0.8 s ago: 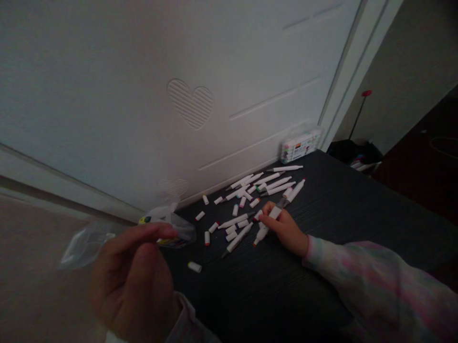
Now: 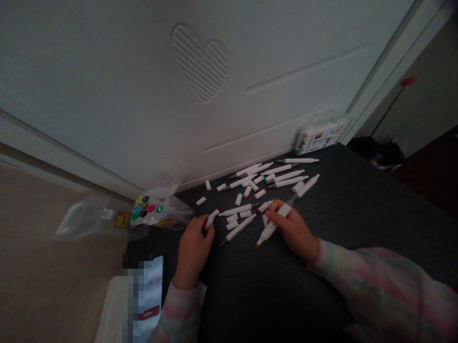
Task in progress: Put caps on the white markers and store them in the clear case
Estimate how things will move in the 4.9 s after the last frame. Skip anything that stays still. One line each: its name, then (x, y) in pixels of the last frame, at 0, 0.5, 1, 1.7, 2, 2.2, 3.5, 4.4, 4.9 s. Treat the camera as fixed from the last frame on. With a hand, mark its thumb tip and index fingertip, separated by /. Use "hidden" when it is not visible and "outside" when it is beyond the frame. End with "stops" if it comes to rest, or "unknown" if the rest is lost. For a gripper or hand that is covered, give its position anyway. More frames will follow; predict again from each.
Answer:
white marker with orange tip: (277, 220) (278, 215) (278, 215) (281, 233) (279, 236) (278, 234) (266, 241) (268, 242) (269, 231)
white cap with orange end: (235, 238) (260, 249) (254, 242) (254, 249) (255, 253) (257, 254) hidden (258, 268) (249, 254)
left hand: (211, 226)/(211, 218) (268, 256)/(263, 246) (261, 249)/(257, 241) (263, 255)/(261, 246) (267, 258)/(265, 250) (269, 261)/(266, 253) (275, 281)/(272, 259) (270, 264)/(262, 240) (264, 257)/(248, 231)
right hand: (264, 212)/(270, 218) (272, 202)/(283, 213) (271, 204)/(279, 213) (262, 236)/(265, 241) (265, 225)/(272, 236) (267, 216)/(279, 230) (253, 231)/(270, 247) (258, 225)/(268, 238) (251, 232)/(248, 253)

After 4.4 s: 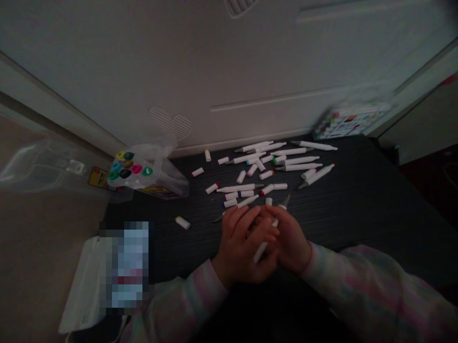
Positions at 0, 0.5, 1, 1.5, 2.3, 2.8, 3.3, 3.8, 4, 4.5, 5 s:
white marker with orange tip: (273, 227) (278, 216) (286, 207) (286, 207) (247, 221) (260, 235) (273, 238) (282, 215) (287, 211) (289, 204) (287, 205)
white cap with orange end: (260, 252) (253, 237) (266, 230) (264, 230) (259, 242) hidden hidden hidden hidden (259, 228) (258, 229)
left hand: (270, 249)/(270, 225) (268, 242)/(255, 212) (256, 234)/(251, 210) (258, 233)/(256, 214) (249, 234)/(254, 217) (259, 249)/(262, 233) (255, 246)/(261, 231) (254, 237)/(259, 224) (254, 236)/(258, 222) (255, 231)/(255, 222) (259, 232)/(261, 224)
right hand: (263, 207)/(273, 222) (256, 213)/(249, 234) (264, 209)/(259, 222) (255, 220)/(253, 228) (244, 249)/(242, 252) (243, 257)/(240, 261) (247, 250)/(241, 256) (249, 230)/(251, 242) (251, 224)/(248, 233) (256, 214)/(246, 213) (254, 215)/(246, 216)

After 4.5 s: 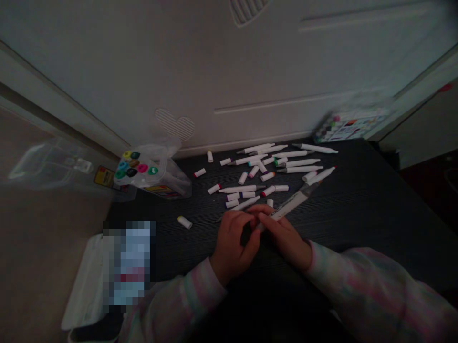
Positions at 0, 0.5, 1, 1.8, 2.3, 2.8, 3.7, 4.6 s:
left hand: (256, 231)/(256, 222) (260, 233)/(262, 224) (262, 231)/(259, 223) (261, 231)/(261, 223) (261, 231)/(261, 224) (260, 232)/(262, 225) (259, 232)/(259, 228) (259, 232)/(258, 231)

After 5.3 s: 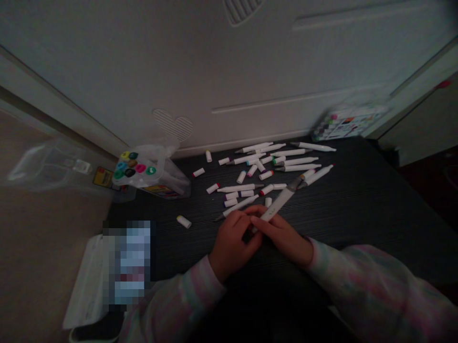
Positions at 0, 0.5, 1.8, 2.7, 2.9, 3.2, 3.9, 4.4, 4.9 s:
right hand: (251, 220)/(244, 218) (251, 220)/(244, 218) (250, 220)/(244, 218) (251, 220)/(244, 218) (251, 220)/(244, 219) (250, 219)/(244, 218) (251, 220)/(244, 219) (253, 222)/(244, 217) (262, 212)/(246, 216)

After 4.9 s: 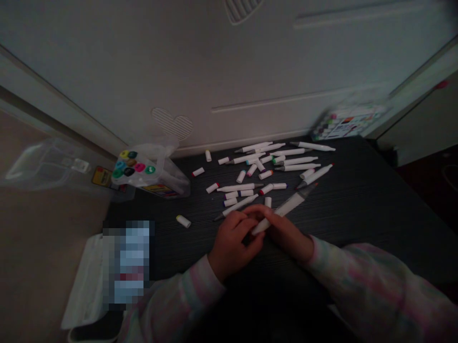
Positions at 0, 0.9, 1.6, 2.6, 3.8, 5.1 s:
right hand: (261, 211)/(245, 215) (261, 208)/(245, 214) (258, 209)/(244, 214) (254, 213)/(246, 216) (251, 218)/(245, 215) (251, 220)/(245, 216)

